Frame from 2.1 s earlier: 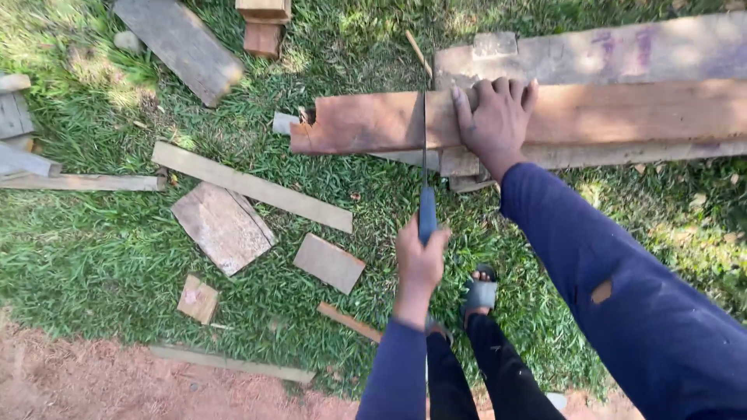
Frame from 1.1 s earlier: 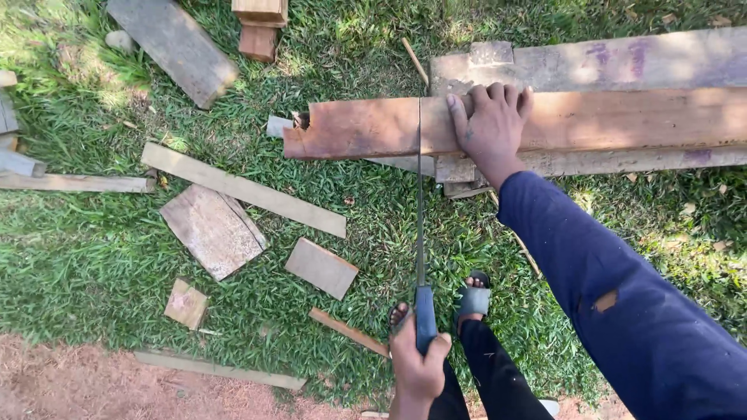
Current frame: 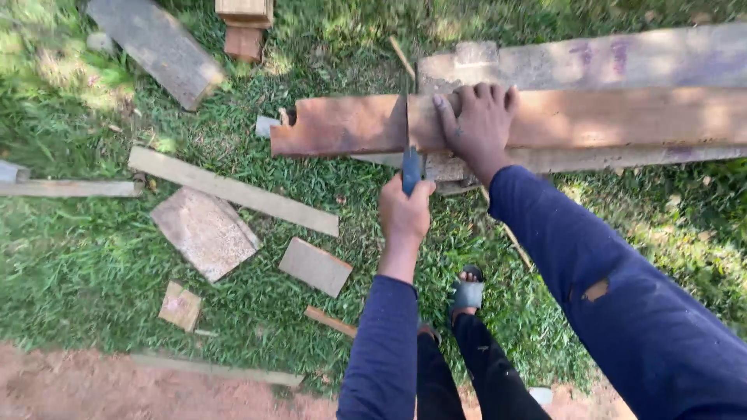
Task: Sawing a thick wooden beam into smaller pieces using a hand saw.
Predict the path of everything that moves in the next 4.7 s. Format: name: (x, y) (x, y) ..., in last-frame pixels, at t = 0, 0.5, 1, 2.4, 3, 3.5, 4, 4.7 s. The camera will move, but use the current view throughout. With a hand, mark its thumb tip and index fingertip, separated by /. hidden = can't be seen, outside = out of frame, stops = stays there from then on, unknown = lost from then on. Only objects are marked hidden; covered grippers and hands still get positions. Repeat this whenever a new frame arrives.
hand saw with blue handle: (410, 140) (407, 234) (407, 166) (406, 135) (416, 204) (413, 151) (415, 242) (418, 256)
left hand: (427, 189)/(421, 198) (427, 302)/(421, 297) (426, 226)/(419, 231) (427, 180)/(421, 195) (441, 263)/(434, 268) (435, 201)/(429, 211) (440, 320)/(434, 308) (445, 328)/(437, 309)

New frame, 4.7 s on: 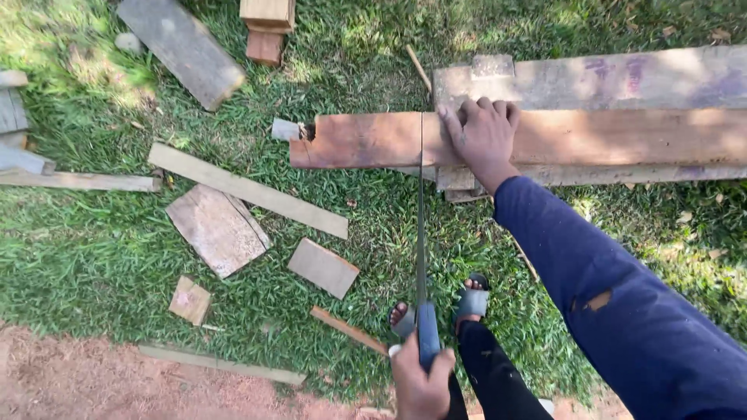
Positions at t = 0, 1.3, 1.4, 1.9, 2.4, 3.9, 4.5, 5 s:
hand saw with blue handle: (423, 259) (423, 217) (422, 265) (421, 174) (421, 168) (420, 170) (427, 170) (423, 230)
left hand: (445, 330)/(439, 312) (441, 284)/(437, 282) (442, 341)/(439, 316) (438, 233)/(434, 238) (435, 225)/(428, 230) (440, 220)/(428, 226) (438, 230)/(431, 233) (435, 302)/(427, 294)

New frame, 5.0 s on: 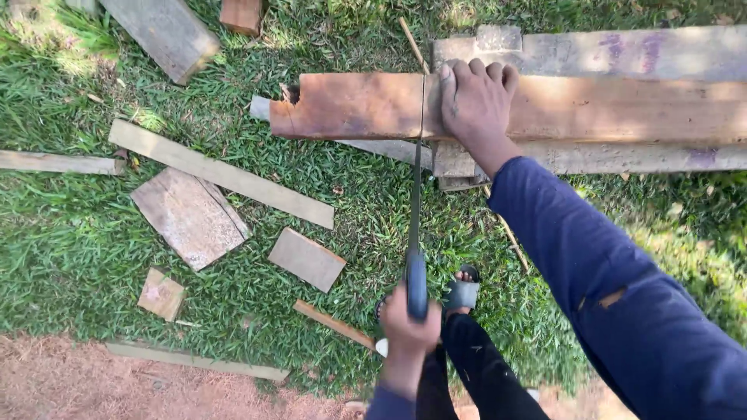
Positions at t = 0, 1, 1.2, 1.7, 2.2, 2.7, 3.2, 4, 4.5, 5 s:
hand saw with blue handle: (417, 216) (421, 152) (419, 169) (420, 126) (409, 234) (420, 157) (421, 131) (419, 150) (418, 139) (408, 238)
thick reddish wooden beam: (550, 110) (551, 109) (548, 107) (555, 105) (550, 101) (549, 96) (548, 89) (550, 100) (553, 98) (545, 96)
left hand: (428, 292)/(420, 284) (431, 219)/(422, 222) (431, 247)/(423, 248) (429, 190)/(420, 191) (420, 301)/(412, 281) (435, 240)/(425, 238) (434, 199)/(422, 201) (425, 218)/(416, 218) (427, 208)/(418, 210) (420, 298)/(411, 277)
right hand: (447, 69)/(456, 69) (437, 69)/(457, 75) (438, 66)/(456, 74) (439, 60)/(457, 68) (438, 62)/(454, 68) (441, 60)/(456, 68) (445, 58)/(457, 59) (448, 55)/(459, 59) (447, 59)/(457, 58) (452, 54)/(460, 56)

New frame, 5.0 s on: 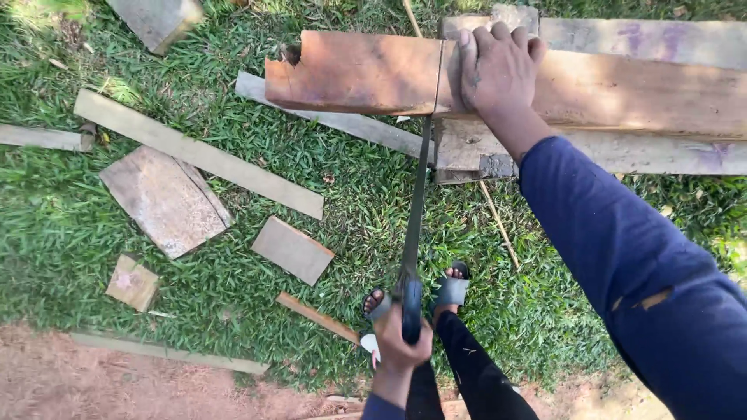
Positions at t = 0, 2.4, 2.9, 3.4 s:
hand saw with blue handle: (413, 233) (423, 180) (427, 142) (433, 133)
left hand: (423, 298)/(415, 275) (427, 275)/(416, 265) (431, 241)/(421, 237) (437, 224)/(430, 215)

